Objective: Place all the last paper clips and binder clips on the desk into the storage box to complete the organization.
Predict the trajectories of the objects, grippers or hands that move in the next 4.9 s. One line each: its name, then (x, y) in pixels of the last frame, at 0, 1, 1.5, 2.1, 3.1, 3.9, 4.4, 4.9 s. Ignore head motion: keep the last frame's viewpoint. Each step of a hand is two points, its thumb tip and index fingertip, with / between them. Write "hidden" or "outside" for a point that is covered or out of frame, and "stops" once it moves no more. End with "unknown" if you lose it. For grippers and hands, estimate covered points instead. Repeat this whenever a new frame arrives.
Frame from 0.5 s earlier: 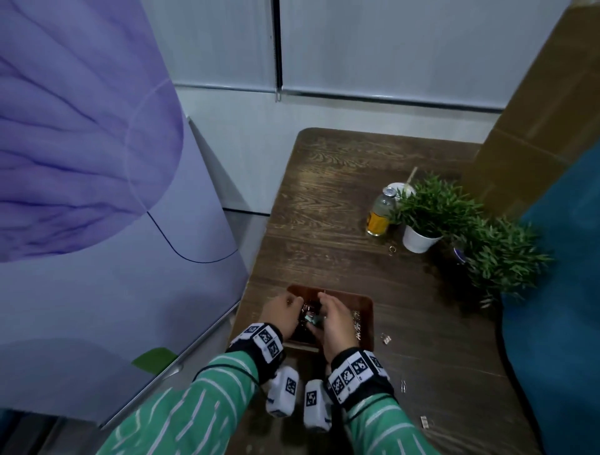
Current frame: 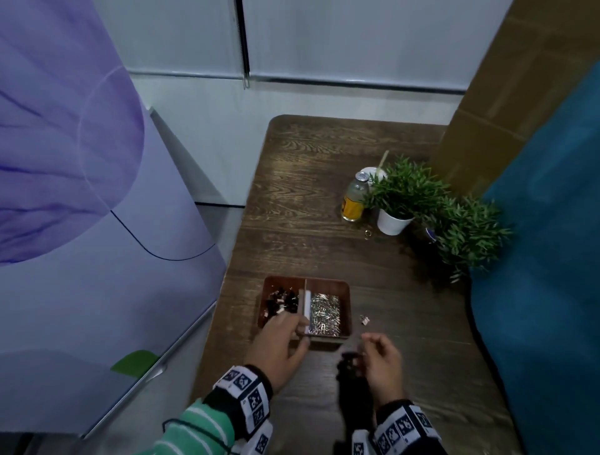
small rose-gold binder clip: (365, 320) (365, 320) (366, 320) (302, 309) hidden hidden hidden hidden
small pale metallic binder clip: (410, 384) (420, 359) hidden hidden hidden hidden hidden hidden
silver paper clip: (386, 364) (386, 364) hidden hidden (383, 365) (371, 364) (367, 358) hidden
black binder clip: hidden (364, 391) (290, 321) hidden hidden hidden hidden hidden
left hand: (308, 339)/(311, 327) (364, 399)/(367, 389) (294, 328)/(296, 319) (282, 326)/(276, 301) (312, 429)/(316, 407) (313, 392)/(307, 386) (328, 319)/(328, 327) (282, 304)/(272, 278)
right hand: (364, 345)/(361, 345) (407, 363)/(406, 363) (358, 325)/(369, 322) (295, 312)/(299, 307) (382, 368)/(386, 367) (376, 364)/(376, 367) (368, 366)/(371, 369) (350, 313)/(350, 303)

